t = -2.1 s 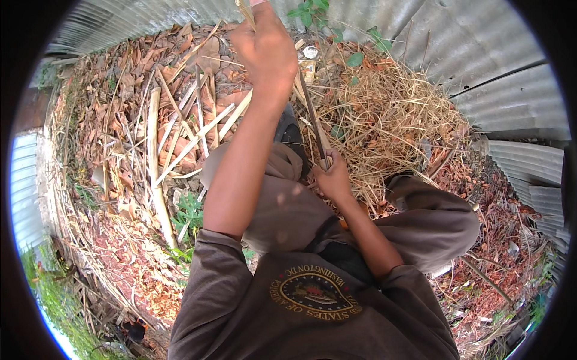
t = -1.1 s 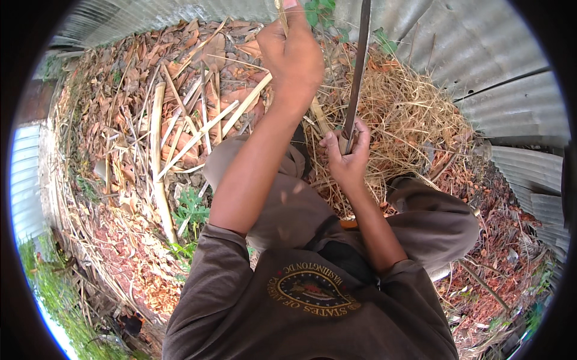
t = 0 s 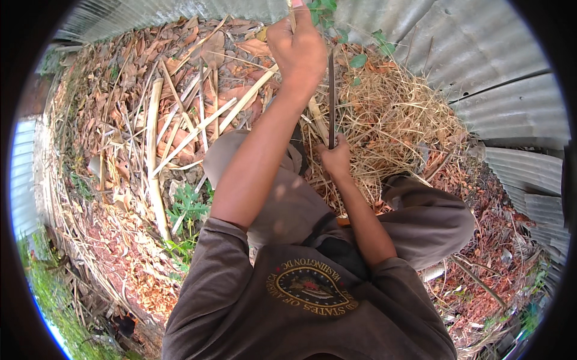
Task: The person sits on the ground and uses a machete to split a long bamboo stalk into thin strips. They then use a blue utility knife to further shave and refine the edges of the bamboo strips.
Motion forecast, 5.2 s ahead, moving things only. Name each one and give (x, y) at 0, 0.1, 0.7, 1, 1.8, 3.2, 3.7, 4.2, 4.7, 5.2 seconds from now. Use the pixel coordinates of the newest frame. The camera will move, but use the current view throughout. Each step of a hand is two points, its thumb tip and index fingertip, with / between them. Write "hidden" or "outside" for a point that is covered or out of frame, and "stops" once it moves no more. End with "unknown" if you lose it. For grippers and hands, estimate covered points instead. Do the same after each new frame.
machete: (332, 103) (327, 95) (328, 95) (334, 158) (370, 94) (328, 130) (322, 141) (321, 138) (305, 106) (302, 123)
long flat bamboo strip: (312, 103) (313, 99) (303, 60) (321, 83) (319, 83) (313, 92) (308, 87) (303, 79) (279, 67) (272, 65)
left hand: (299, 8)/(301, 17) (301, 6)/(305, 21) outside/(272, 32) (285, 2)/(297, 36) outside/(295, 38) (284, 1)/(301, 35) outside/(290, 29) outside/(281, 29) (251, 16)/(253, 40) (237, 25)/(240, 51)
right hand: (321, 144)/(327, 138) (316, 138)/(323, 130) (319, 140)/(329, 128) (323, 167)/(326, 166) (340, 156)/(349, 140) (324, 164)/(323, 167) (315, 160)/(316, 166) (309, 161)/(311, 165) (300, 147)/(302, 153) (292, 148)/(292, 154)

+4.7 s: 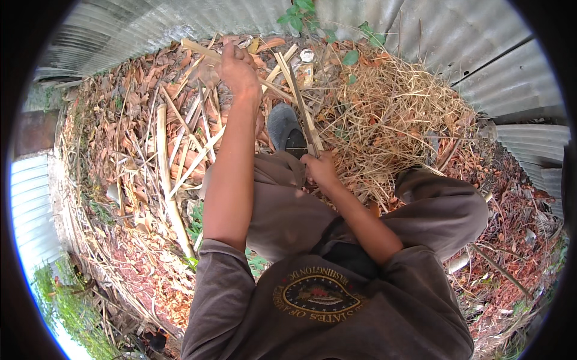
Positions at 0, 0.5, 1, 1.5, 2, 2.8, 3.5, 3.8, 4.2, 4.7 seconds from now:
machete: (302, 115) (303, 131) (267, 108) (295, 113) (297, 111) (314, 92) (319, 139) (323, 100) (324, 154) (317, 99)
long flat bamboo strip: (264, 84) (256, 83) (255, 84) (261, 80) (277, 80) (279, 77) (279, 84) (271, 76) (269, 73) (280, 79)
left hand: (227, 39)/(233, 63) (214, 51)/(222, 76) (220, 53)/(220, 77) (237, 50)/(235, 73) (260, 48)/(252, 71) (271, 42)/(262, 65) (273, 43)/(263, 65) (251, 34)/(250, 60) (222, 37)/(248, 59) (226, 32)/(259, 50)
right hand: (303, 157)/(306, 162) (297, 158)/(298, 163) (278, 148)/(281, 150) (298, 143)/(303, 147) (303, 144)/(309, 149) (319, 139)/(326, 146) (322, 169)/(328, 172) (323, 151)/(328, 151) (320, 171)/(321, 175) (313, 154)/(317, 156)

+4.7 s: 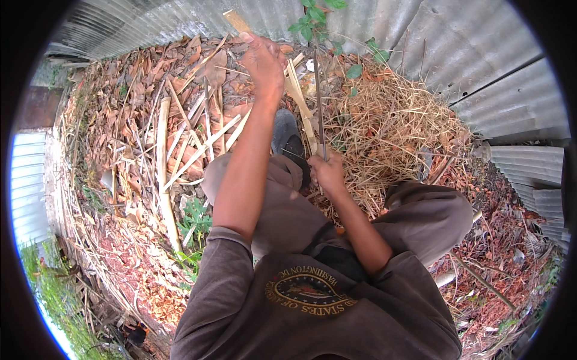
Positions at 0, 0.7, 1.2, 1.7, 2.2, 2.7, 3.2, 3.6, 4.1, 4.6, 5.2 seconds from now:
machete: (319, 106) (315, 103) (323, 96) (312, 108) (307, 110) (313, 144) (316, 92) (308, 113) (308, 106) (304, 106) (322, 164)
long flat bamboo strip: (288, 83) (291, 86) (292, 92) (289, 89) (292, 79) (288, 75) (285, 62) (292, 72) (298, 76) (292, 73) (288, 65)
left hand: (244, 32)/(271, 53) (250, 28)/(276, 45) (258, 27)/(280, 47) (251, 29)/(275, 47) (249, 26)/(272, 42) (243, 27)/(266, 42) (261, 23)/(273, 34) (272, 33)/(280, 44) (278, 33)/(284, 45) (268, 36)/(275, 45) (248, 15)/(257, 26)
right hand: (311, 159)/(314, 161) (310, 159)/(313, 163) (310, 161)/(312, 165) (311, 162)/(311, 165) (300, 155)/(305, 157) (310, 168)/(312, 170) (304, 142)/(309, 144) (300, 156)/(304, 159) (302, 152)/(305, 156) (299, 153)/(303, 156) (324, 181)/(326, 186)

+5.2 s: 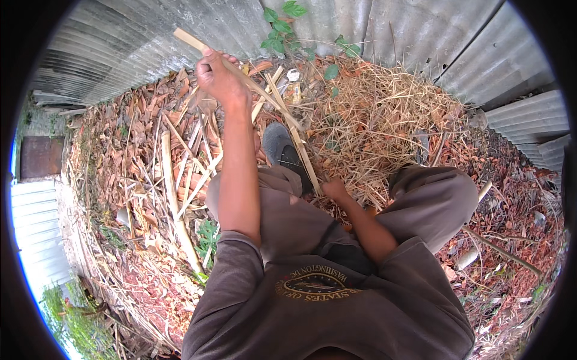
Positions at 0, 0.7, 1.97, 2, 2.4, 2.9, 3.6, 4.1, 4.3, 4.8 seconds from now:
machete: (318, 168) (482, 268) (419, 287) (419, 287) (419, 287) hidden hidden hidden hidden hidden
long flat bamboo strip: (252, 85) (296, 53) (414, 75) (417, 77) (410, 91) (380, 73) (405, 70) (428, 68) (421, 78) (413, 81)
blue utility knife: hidden hidden (382, 229) (380, 228) (427, 241) (420, 160) (463, 75) (464, 66) (439, 85) (448, 81)
left hand: (205, 50)/(217, 57) (179, 60)/(180, 61) outside outside (251, 40)/(267, 37) (222, 83)/(235, 79) (365, 216)/(368, 206) (397, 97)/(398, 111) (410, 104)/(408, 113) (393, 107)/(403, 121)
right hand: (324, 184)/(328, 188) (478, 276)/(478, 274) (381, 235)/(390, 231) (381, 234)/(389, 229) (419, 243)/(422, 243) (425, 141)/(415, 134) (448, 44)/(432, 46) (444, 45)/(435, 52) (415, 74)/(411, 77) (426, 59)/(426, 71)

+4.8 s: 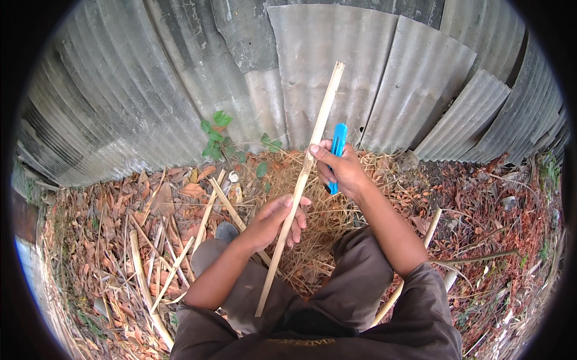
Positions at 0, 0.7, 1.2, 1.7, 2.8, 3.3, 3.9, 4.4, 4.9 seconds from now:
long flat bamboo strip: (306, 169) (261, 193) (263, 202) (273, 205) (273, 199) (270, 204) (271, 211) (266, 209) (261, 208)
blue utility knife: (336, 157) (303, 162) (291, 186) (303, 183) (313, 164) (309, 153) (304, 175) (311, 156) (332, 157)
left hand: (291, 196)/(307, 203) (260, 195)/(268, 186) (268, 210)/(267, 192) (273, 214)/(275, 198) (272, 211)/(275, 194) (271, 214)/(273, 198) (272, 222)/(272, 204) unknown
right hand: (312, 147)/(316, 156) (296, 167)/(302, 168) (277, 196)/(307, 186) (289, 194)/(319, 183) (299, 170)/(328, 172) (295, 158)/(325, 161) (289, 182)/(320, 183) (296, 163)/(326, 158) (316, 157)/(343, 170)

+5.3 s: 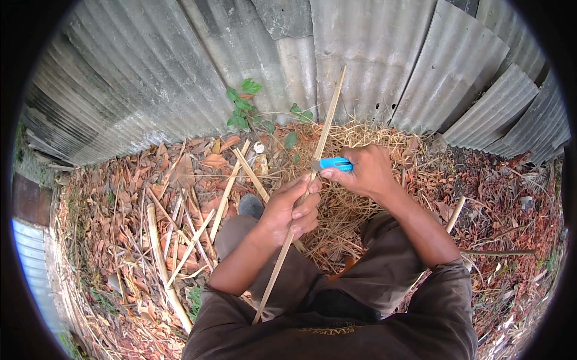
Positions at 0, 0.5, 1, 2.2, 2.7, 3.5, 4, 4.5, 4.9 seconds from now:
long flat bamboo strip: (308, 184) (307, 187) (319, 194) (304, 184) (310, 194) (301, 185) (302, 187) (310, 190) (316, 192)
blue utility knife: (335, 165) (334, 167) (409, 114) (332, 166) (346, 133) (333, 158) (333, 156) (361, 108) (362, 112)
left hand: (302, 174)/(311, 190) (302, 179)/(304, 195) (311, 192)/(314, 211) (298, 179)/(304, 198) (304, 191)/(308, 210) (297, 178)/(306, 196) (300, 184)/(308, 202) unknown
right hand: (322, 175)/(350, 168) (321, 173)/(349, 165) (394, 100)/(405, 126) (318, 180)/(346, 169) (330, 137)/(356, 142) (317, 172)/(348, 163) (316, 166)/(346, 159) (348, 113)/(370, 111) (350, 114)/(371, 123)

